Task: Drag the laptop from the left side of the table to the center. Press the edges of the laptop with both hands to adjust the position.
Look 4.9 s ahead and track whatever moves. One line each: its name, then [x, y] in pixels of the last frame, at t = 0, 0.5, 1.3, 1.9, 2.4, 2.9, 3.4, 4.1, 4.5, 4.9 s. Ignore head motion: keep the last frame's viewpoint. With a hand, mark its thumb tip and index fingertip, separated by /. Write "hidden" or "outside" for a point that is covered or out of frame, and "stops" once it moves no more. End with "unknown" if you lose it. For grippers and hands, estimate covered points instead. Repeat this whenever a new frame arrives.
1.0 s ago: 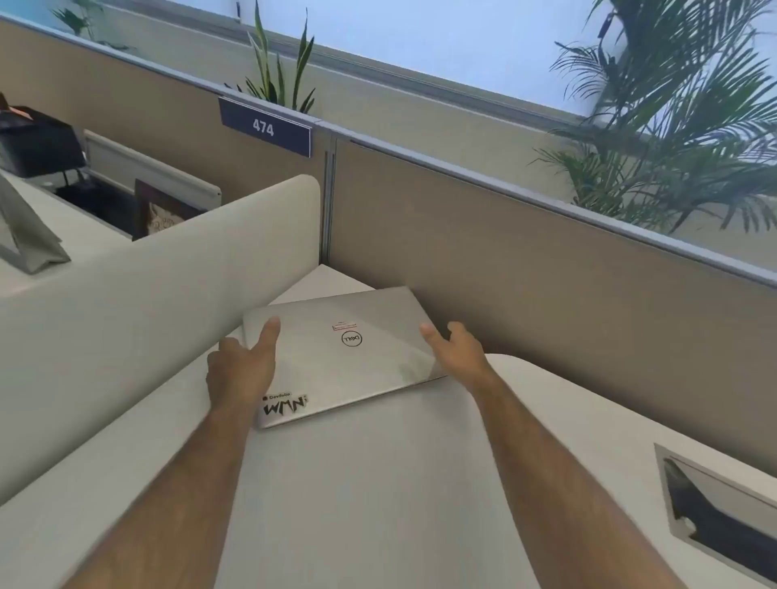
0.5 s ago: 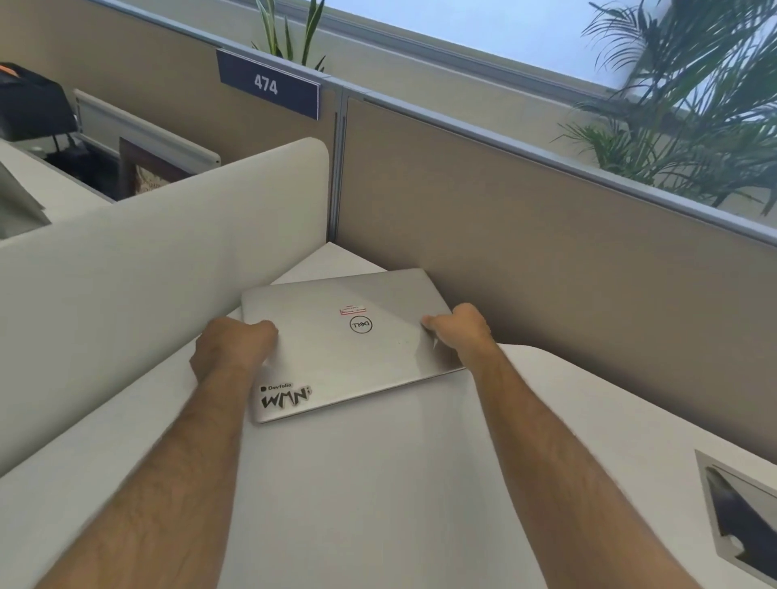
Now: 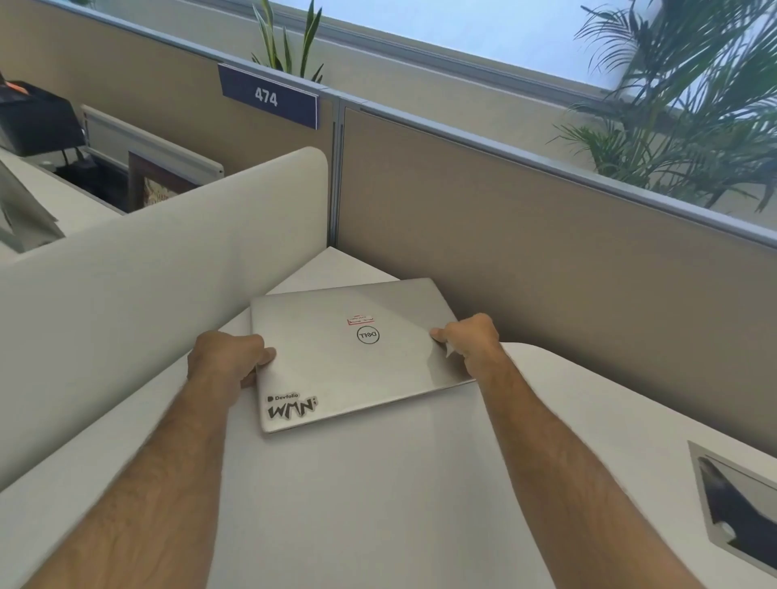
silver Dell laptop: [358, 349] [395, 414] outside outside outside outside outside outside outside outside
left hand: [269, 358]/[255, 353] [292, 422]/[276, 419] outside outside outside outside outside outside outside outside
right hand: [433, 334]/[451, 337] [480, 398]/[506, 403] outside outside outside outside outside outside outside outside

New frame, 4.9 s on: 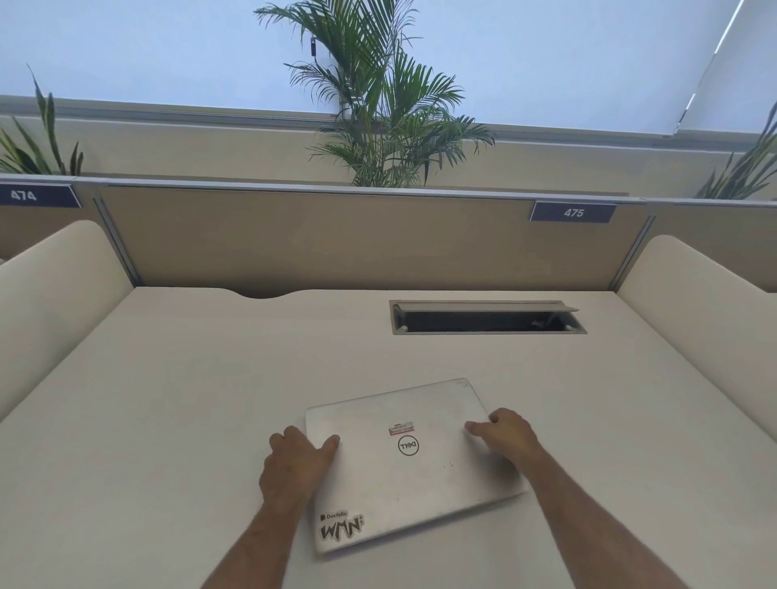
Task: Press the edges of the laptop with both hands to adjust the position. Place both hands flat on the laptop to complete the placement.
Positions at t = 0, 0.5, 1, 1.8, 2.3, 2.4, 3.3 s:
silver Dell laptop: [403, 459] [403, 460] [403, 454] [402, 440] [399, 420] stops
left hand: [334, 434]/[296, 444] [335, 410]/[302, 441] [324, 406]/[311, 428] [324, 423]/[322, 428] [329, 406]/[326, 412] [329, 406]/[326, 414] [371, 402]/[333, 380]
right hand: [469, 426]/[490, 437] [471, 441]/[483, 442] [471, 445]/[487, 446] [466, 438]/[481, 438] [460, 416]/[473, 416] [459, 416]/[473, 416] [431, 414]/[462, 378]

